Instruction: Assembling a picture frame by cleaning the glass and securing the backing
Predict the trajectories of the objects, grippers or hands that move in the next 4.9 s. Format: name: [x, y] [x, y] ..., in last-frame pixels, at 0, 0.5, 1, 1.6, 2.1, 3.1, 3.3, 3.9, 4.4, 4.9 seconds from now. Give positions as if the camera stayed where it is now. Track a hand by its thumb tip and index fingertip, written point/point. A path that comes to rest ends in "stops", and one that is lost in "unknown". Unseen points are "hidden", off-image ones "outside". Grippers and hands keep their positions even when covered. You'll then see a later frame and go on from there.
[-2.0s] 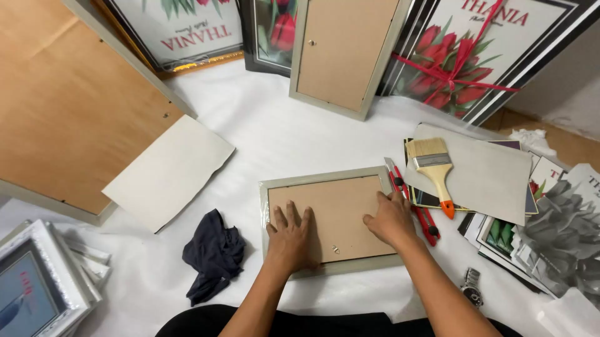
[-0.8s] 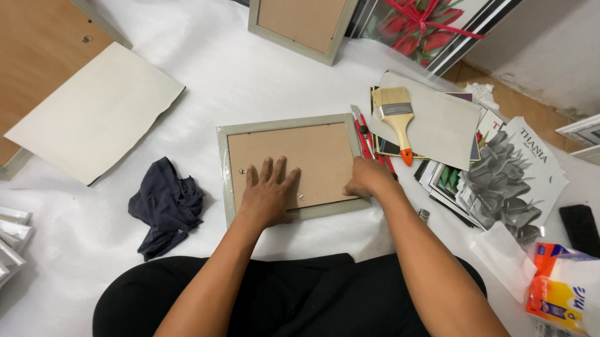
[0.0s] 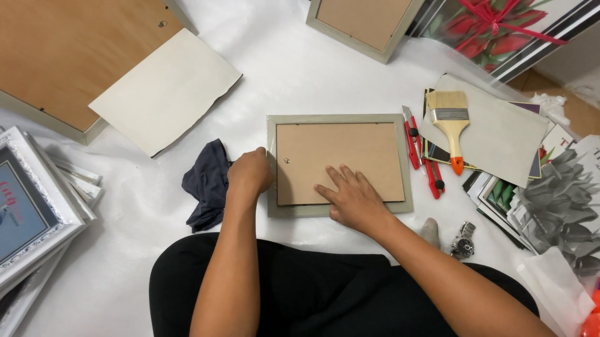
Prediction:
left hand: [261, 176]/[262, 158] [261, 172]/[261, 159] [272, 175]/[264, 161] [277, 172]/[268, 164] [275, 169]/[271, 163] [357, 207]/[364, 170] [362, 196]/[365, 175] [364, 198]/[374, 181] stops
right hand: [336, 206]/[319, 188] [339, 207]/[320, 187] [334, 202]/[320, 188] [386, 196]/[403, 185] [386, 188]/[404, 176] [384, 190]/[408, 170] [384, 191]/[410, 172] [384, 207]/[387, 227] [384, 204]/[379, 228] [389, 202]/[392, 231]

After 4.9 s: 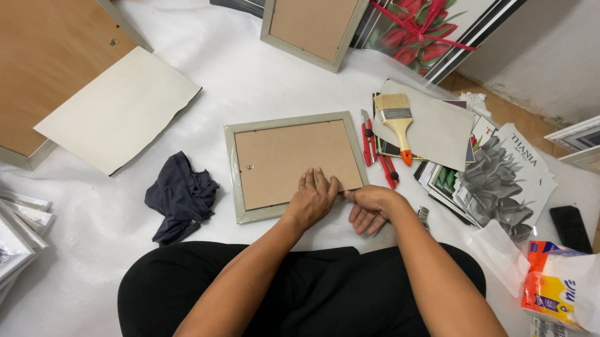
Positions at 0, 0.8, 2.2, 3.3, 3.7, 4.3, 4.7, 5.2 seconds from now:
left hand: [325, 190]/[330, 176] [241, 164]/[220, 158] [326, 217]/[323, 170] [321, 214]/[314, 168] [322, 209]/[315, 167] [314, 214]/[314, 169] [311, 200]/[316, 181] [312, 210]/[313, 178]
right hand: [346, 194]/[353, 220] [341, 164]/[353, 144] [355, 162]/[351, 159] [351, 163]/[347, 151] [353, 170]/[349, 166] [356, 173]/[354, 170] [351, 174]/[357, 174] [347, 169]/[356, 176]

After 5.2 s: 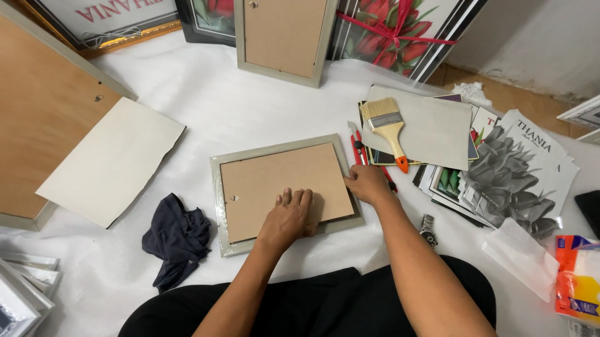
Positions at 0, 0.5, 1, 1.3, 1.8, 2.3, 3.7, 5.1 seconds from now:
wooden paintbrush with orange tip: [388, 130] [388, 130] [388, 130] hidden hidden hidden [386, 129] [306, 193]
left hand: [310, 227]/[307, 195] [312, 227]/[307, 195] [312, 225]/[305, 198] [264, 192]/[254, 170] [219, 208]/[209, 204] [218, 205]/[216, 208] [230, 205]/[215, 207] [227, 201]/[208, 191]
right hand: [342, 181]/[353, 186] [347, 184]/[352, 184] [337, 191]/[335, 163] [338, 200]/[336, 163] [340, 183]/[340, 171] [340, 187]/[337, 189] [389, 159]/[402, 157] [302, 186]/[306, 185]

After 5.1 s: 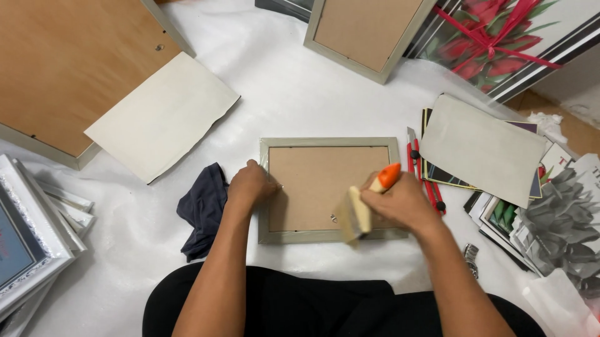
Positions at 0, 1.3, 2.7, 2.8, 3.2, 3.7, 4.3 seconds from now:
wooden paintbrush with orange tip: [366, 203] [359, 172] [400, 152] [401, 148] [302, 190] [326, 208] [397, 187]
left hand: [273, 189]/[255, 174] [277, 181]/[260, 158] [264, 184]/[257, 168] [260, 184]/[256, 168] [256, 186]/[255, 167] [269, 190]/[254, 168] [274, 191]/[256, 169]
right hand: [363, 194]/[365, 193] [350, 179]/[347, 169] [404, 156]/[408, 146] [397, 155]/[402, 145] [306, 199]/[302, 184] [335, 213]/[324, 205] [402, 176]/[405, 180]

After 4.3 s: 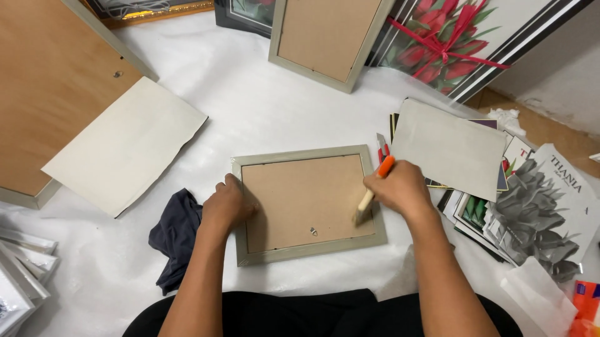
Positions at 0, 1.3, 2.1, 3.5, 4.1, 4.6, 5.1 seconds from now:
grey picture frame with brown backing: [307, 204] [311, 204] [314, 201] [319, 201] stops
wooden paintbrush with orange tip: [371, 192] [417, 201] [429, 224] stops
left hand: [253, 207]/[232, 186] [245, 204]/[232, 182] [247, 209]/[243, 204] [263, 217]/[256, 217] [282, 243]/[263, 211] [280, 244]/[264, 213] [287, 246]/[267, 219]
right hand: [375, 181]/[379, 185] [386, 177]/[403, 173] [373, 199]/[370, 196] [375, 199]/[371, 193] [364, 239]/[374, 226] stops

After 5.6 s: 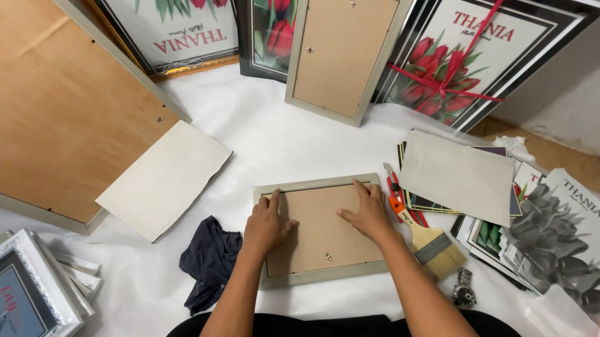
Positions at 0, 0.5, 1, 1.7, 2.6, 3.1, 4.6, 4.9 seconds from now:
grey picture frame with brown backing: [322, 230] [320, 230] [321, 230] [324, 229] [325, 229] [324, 227] [325, 197] [324, 197]
left hand: [293, 220]/[276, 192] [293, 221]/[278, 193] [292, 222]/[279, 194] [268, 230]/[251, 230] [268, 234]/[252, 230] [269, 237]/[258, 230] [264, 194]/[246, 185] [259, 193]/[256, 186]
right hand: [340, 212]/[355, 182] [337, 212]/[352, 185] [340, 209]/[354, 185] [370, 219]/[379, 195] [390, 213]/[392, 216] [373, 218]/[386, 216] [381, 190]/[389, 184] [390, 190]/[396, 166]

